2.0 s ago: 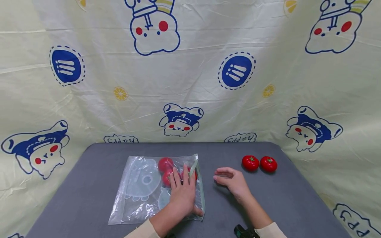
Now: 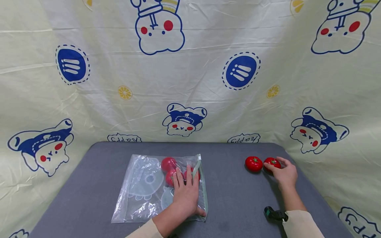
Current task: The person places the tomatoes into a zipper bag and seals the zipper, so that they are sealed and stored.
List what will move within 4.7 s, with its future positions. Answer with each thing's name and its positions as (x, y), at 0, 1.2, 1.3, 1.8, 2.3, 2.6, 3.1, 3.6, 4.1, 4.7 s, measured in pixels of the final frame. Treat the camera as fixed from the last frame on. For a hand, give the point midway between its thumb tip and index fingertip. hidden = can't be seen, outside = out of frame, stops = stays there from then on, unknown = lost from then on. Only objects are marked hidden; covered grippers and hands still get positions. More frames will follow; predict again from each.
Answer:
red tomato: (272, 165) (272, 166) (273, 167) (275, 172) (271, 177) (262, 180) (251, 181) (239, 184) (225, 183) (215, 181)
right hand: (278, 159) (280, 162) (280, 163) (281, 167) (276, 172) (268, 175) (256, 178) (245, 180) (233, 180) (222, 178)

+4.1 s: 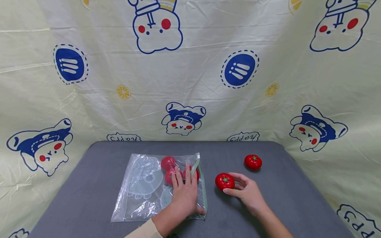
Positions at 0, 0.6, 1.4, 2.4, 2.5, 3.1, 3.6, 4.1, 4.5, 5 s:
red tomato: (224, 182) (214, 180) (208, 180) (199, 177) (199, 177) (196, 176) (193, 176) stops
right hand: (232, 178) (222, 177) (215, 178) (206, 176) (206, 176) (206, 176) (205, 174) (208, 173) (219, 166) (237, 158)

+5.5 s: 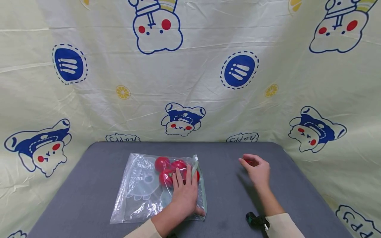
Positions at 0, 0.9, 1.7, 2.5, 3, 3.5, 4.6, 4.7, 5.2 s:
red tomato: (252, 162) (253, 163) (252, 162) (252, 163) (251, 166) (246, 168) (227, 175) (225, 175) (217, 179)
right hand: (247, 156) (258, 159) (259, 160) (259, 160) (257, 162) (251, 164) (233, 171) (231, 172) (223, 176)

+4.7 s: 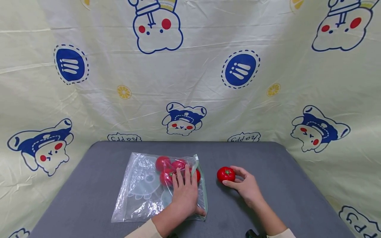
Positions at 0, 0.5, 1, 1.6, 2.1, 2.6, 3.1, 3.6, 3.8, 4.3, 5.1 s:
red tomato: (226, 175) (217, 178) (212, 180) (209, 180) (206, 180) (203, 179) (201, 179) (197, 178) (197, 178) (194, 177) (190, 175)
right hand: (232, 172) (224, 176) (219, 177) (217, 178) (215, 178) (212, 177) (209, 178) (208, 178) (208, 178) (209, 177) (211, 174)

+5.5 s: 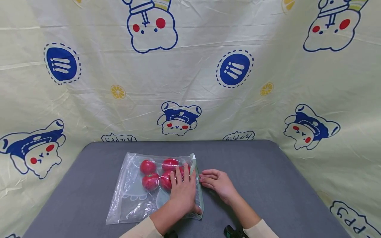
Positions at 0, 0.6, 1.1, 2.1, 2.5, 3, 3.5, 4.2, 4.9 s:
clear zipper bag: (156, 188) (156, 188) (156, 188) (156, 187) (155, 186) (156, 186) (156, 186) (157, 187) (166, 191)
red tomato: (169, 180) (169, 180) (169, 180) (169, 180) (169, 180) (169, 180) (169, 180) (169, 180) (174, 187)
right hand: (209, 173) (211, 178) (212, 187) (207, 210) (205, 210) (206, 210) (206, 210) (207, 210) (219, 200)

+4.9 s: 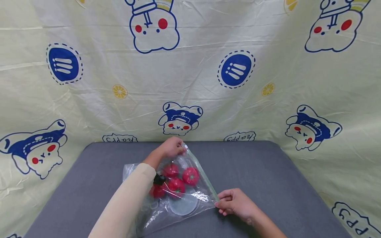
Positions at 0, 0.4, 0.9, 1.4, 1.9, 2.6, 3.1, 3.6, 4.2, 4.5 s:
clear zipper bag: (167, 192) (174, 192) (180, 189) (184, 186) (185, 183) (184, 179) (183, 178) stops
red tomato: (176, 187) (183, 190) (191, 189) (193, 182) (194, 177) (191, 176) stops
red tomato: (190, 176) (197, 178) (202, 175) (198, 202) (204, 194) (204, 189) stops
left hand: (191, 151) (186, 150) (182, 150) (175, 151) (170, 151) (166, 148) (167, 142) (166, 140) stops
right hand: (220, 201) (227, 189) (233, 174) (231, 156) (222, 143) (218, 137) stops

